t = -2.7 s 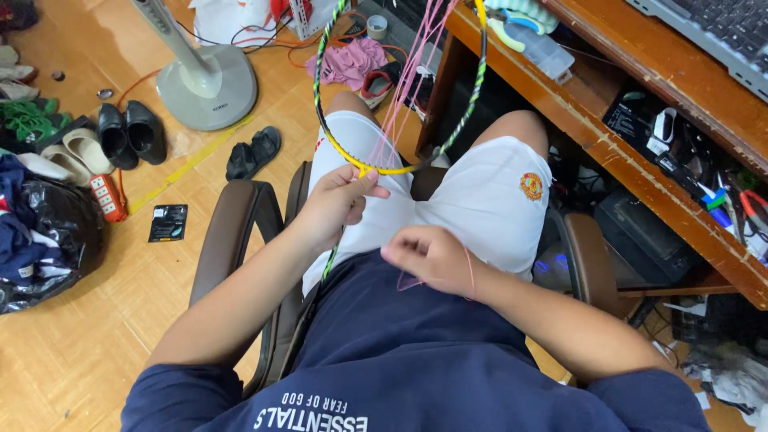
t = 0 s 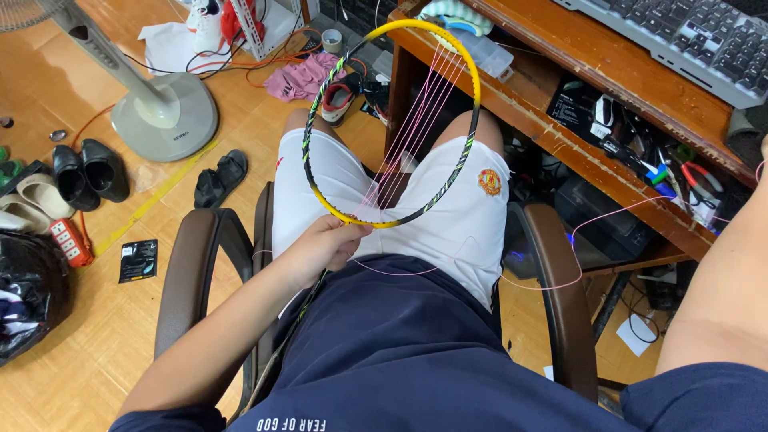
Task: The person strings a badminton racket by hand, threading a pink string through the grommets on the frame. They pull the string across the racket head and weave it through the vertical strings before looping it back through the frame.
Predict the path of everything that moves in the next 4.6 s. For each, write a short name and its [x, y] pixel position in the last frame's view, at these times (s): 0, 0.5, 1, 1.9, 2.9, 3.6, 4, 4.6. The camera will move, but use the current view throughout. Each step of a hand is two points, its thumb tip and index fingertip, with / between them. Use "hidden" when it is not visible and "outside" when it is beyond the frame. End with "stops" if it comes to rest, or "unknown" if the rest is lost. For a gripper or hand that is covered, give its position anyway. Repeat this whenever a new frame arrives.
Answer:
yellow and black badminton racket: [349, 221] [348, 219] [347, 221] [315, 188] [332, 194] stops
pink racket string: hidden hidden hidden [348, 98] [373, 109] [365, 111] [371, 112] [365, 107]
left hand: [365, 229]/[354, 241] [362, 229]/[358, 239] [361, 232]/[361, 241] [326, 198]/[328, 205] [321, 192]/[346, 207] [316, 192]/[342, 205] [318, 193]/[343, 208] [313, 189]/[337, 204]

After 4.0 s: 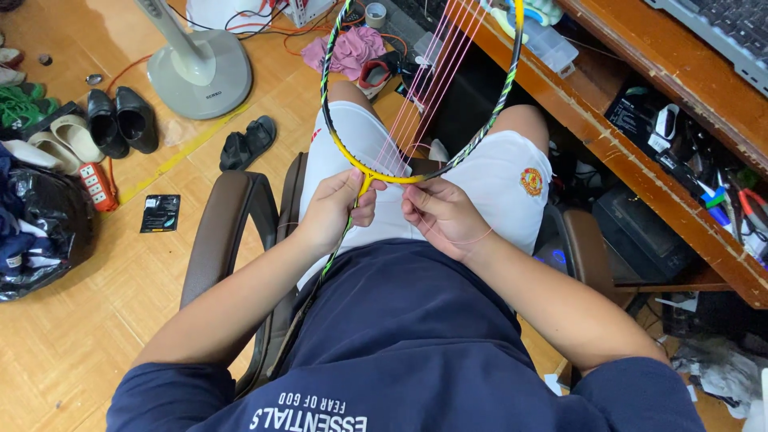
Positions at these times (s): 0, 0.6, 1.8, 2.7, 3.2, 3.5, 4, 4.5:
yellow and black badminton racket: [368, 174] [365, 169] [377, 179] [368, 175] [368, 177] [373, 181] [379, 197] [376, 219]
pink racket string: [421, 91] [417, 84] [440, 97] [425, 93] [425, 96] [435, 99] [450, 119] [466, 134]
left hand: [356, 170]/[379, 188] [352, 165]/[373, 183] [363, 173]/[385, 193] [356, 170]/[377, 189] [356, 172]/[376, 190] [360, 175]/[382, 195] [361, 200]/[386, 210] [380, 227]/[386, 251]
right hand: [413, 190]/[407, 187] [426, 189]/[414, 182] [440, 163]/[395, 196] [430, 177]/[394, 251] [437, 195]/[438, 200] [423, 189]/[424, 167] [455, 164]/[456, 150] [518, 131]/[523, 129]

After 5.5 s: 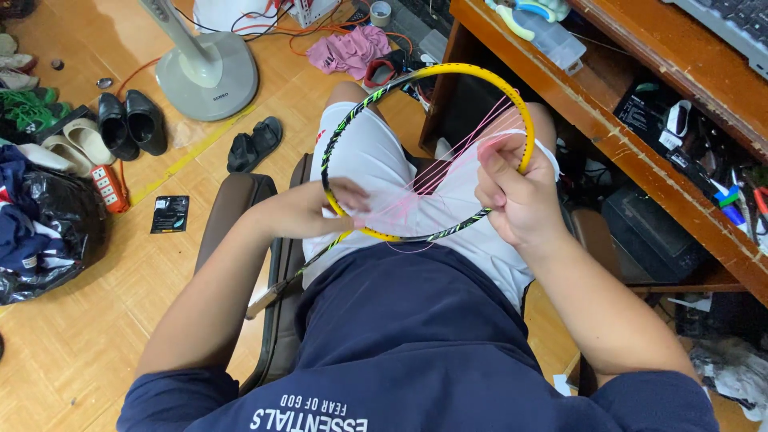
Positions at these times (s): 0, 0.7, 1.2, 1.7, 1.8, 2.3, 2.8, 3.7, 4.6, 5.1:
yellow and black badminton racket: [356, 227] [351, 223] [351, 227] [349, 226] [349, 226] [348, 227] [349, 227] [347, 223] [335, 217] [334, 220]
pink racket string: [451, 163] [450, 160] [449, 165] [447, 165] [447, 165] [447, 165] [446, 165] [439, 161] [421, 151] [419, 153]
left hand: [355, 226]/[362, 215] [299, 142]/[331, 188] [310, 141]/[322, 198] [309, 141]/[321, 198] [309, 140]/[321, 197] [310, 141]/[321, 197] [311, 141]/[320, 195] [307, 137]/[317, 189] [296, 127]/[309, 174] [298, 129]/[312, 173]
right hand: [490, 154]/[494, 152] [504, 148]/[511, 146] [515, 151]/[514, 150] [511, 153]/[512, 152] [512, 153]/[512, 153] [511, 152]/[511, 152] [512, 153]/[512, 151] [534, 142]/[532, 141] [498, 148]/[497, 137] [517, 143]/[516, 133]

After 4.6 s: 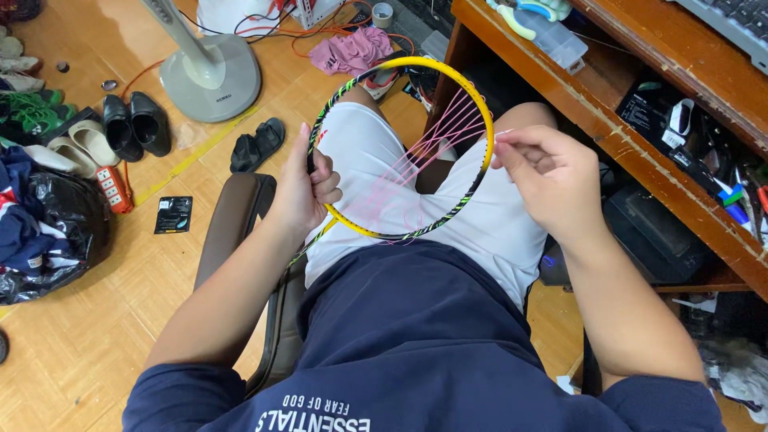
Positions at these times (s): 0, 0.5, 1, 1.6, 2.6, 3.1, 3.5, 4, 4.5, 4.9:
yellow and black badminton racket: [337, 217] [336, 220] [335, 220] [338, 219] [352, 212] [354, 209] [355, 208] [378, 184] [389, 177] [389, 177]
pink racket string: [422, 151] [420, 153] [420, 153] [422, 153] [436, 131] [439, 122] [440, 120] [459, 101] [470, 97] [474, 98]
left hand: [298, 128]/[311, 174] [301, 130]/[314, 173] [300, 131]/[314, 173] [301, 131]/[316, 173] [299, 124]/[326, 160] [301, 118]/[328, 153] [300, 118]/[328, 153] [372, 160]/[383, 155] [389, 185]/[394, 180] [389, 187]/[395, 181]
right hand: [500, 148]/[499, 137] [518, 143]/[517, 134] [513, 147]/[514, 135] [520, 144]/[494, 136] [436, 184]/[438, 175] [409, 204]/[411, 200] [409, 204]/[410, 199] [442, 178]/[442, 172] [450, 173]/[452, 167] [452, 174]/[455, 170]

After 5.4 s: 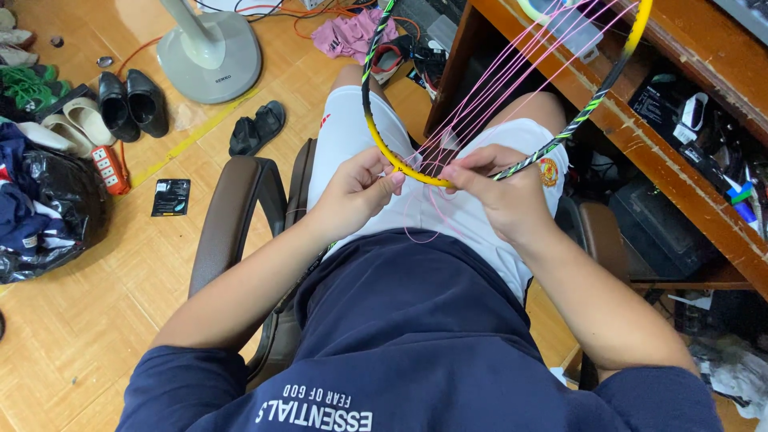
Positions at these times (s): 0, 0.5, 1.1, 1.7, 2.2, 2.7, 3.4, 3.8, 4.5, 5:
yellow and black badminton racket: [401, 167] [395, 162] [362, 133] [366, 136] [366, 133] [383, 152] [346, 130] [367, 142] [384, 159] [375, 150]
pink racket string: [493, 86] [479, 80] [413, 63] [422, 64] [414, 60] [452, 72] [393, 51] [427, 59] [453, 76] [441, 69]
left hand: [400, 178]/[407, 172] [394, 171]/[395, 172] [368, 143]/[367, 150] [367, 144]/[369, 148] [368, 139]/[368, 146] [385, 160]/[385, 166] [354, 136]/[353, 145] [368, 149]/[367, 154] [388, 166]/[388, 169] [380, 159]/[380, 162]
right hand: [456, 175]/[459, 168] [444, 189]/[449, 170] [444, 211]/[447, 209] [432, 192]/[430, 189] [443, 208]/[450, 205] [446, 185]/[457, 187] [418, 271]/[418, 273] [437, 203]/[438, 206] [427, 186]/[430, 180] [426, 202]/[428, 200]

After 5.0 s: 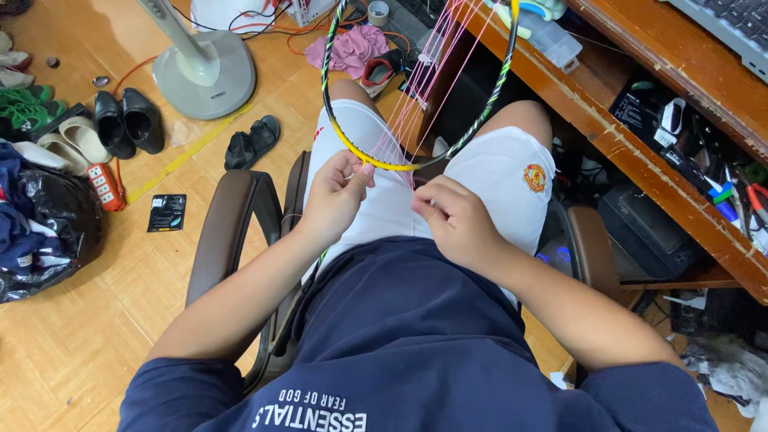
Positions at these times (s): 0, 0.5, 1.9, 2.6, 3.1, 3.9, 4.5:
yellow and black badminton racket: [366, 160] [352, 150] [367, 162] [379, 177] [373, 183] [344, 162] [350, 164]
pink racket string: [426, 82] [400, 69] [427, 81] [452, 98] [440, 102] [397, 79] [407, 81]
left hand: [371, 168]/[371, 171] [355, 157]/[355, 162] [371, 171]/[372, 174] [382, 186]/[381, 188] [395, 196]/[389, 204] [363, 178]/[380, 174] [365, 179]/[384, 176]
right hand: [416, 209]/[418, 206] [410, 248]/[415, 250] [417, 204]/[421, 206] [410, 208]/[428, 220] [401, 219]/[412, 216] [447, 173]/[426, 170] [450, 166]/[432, 160]

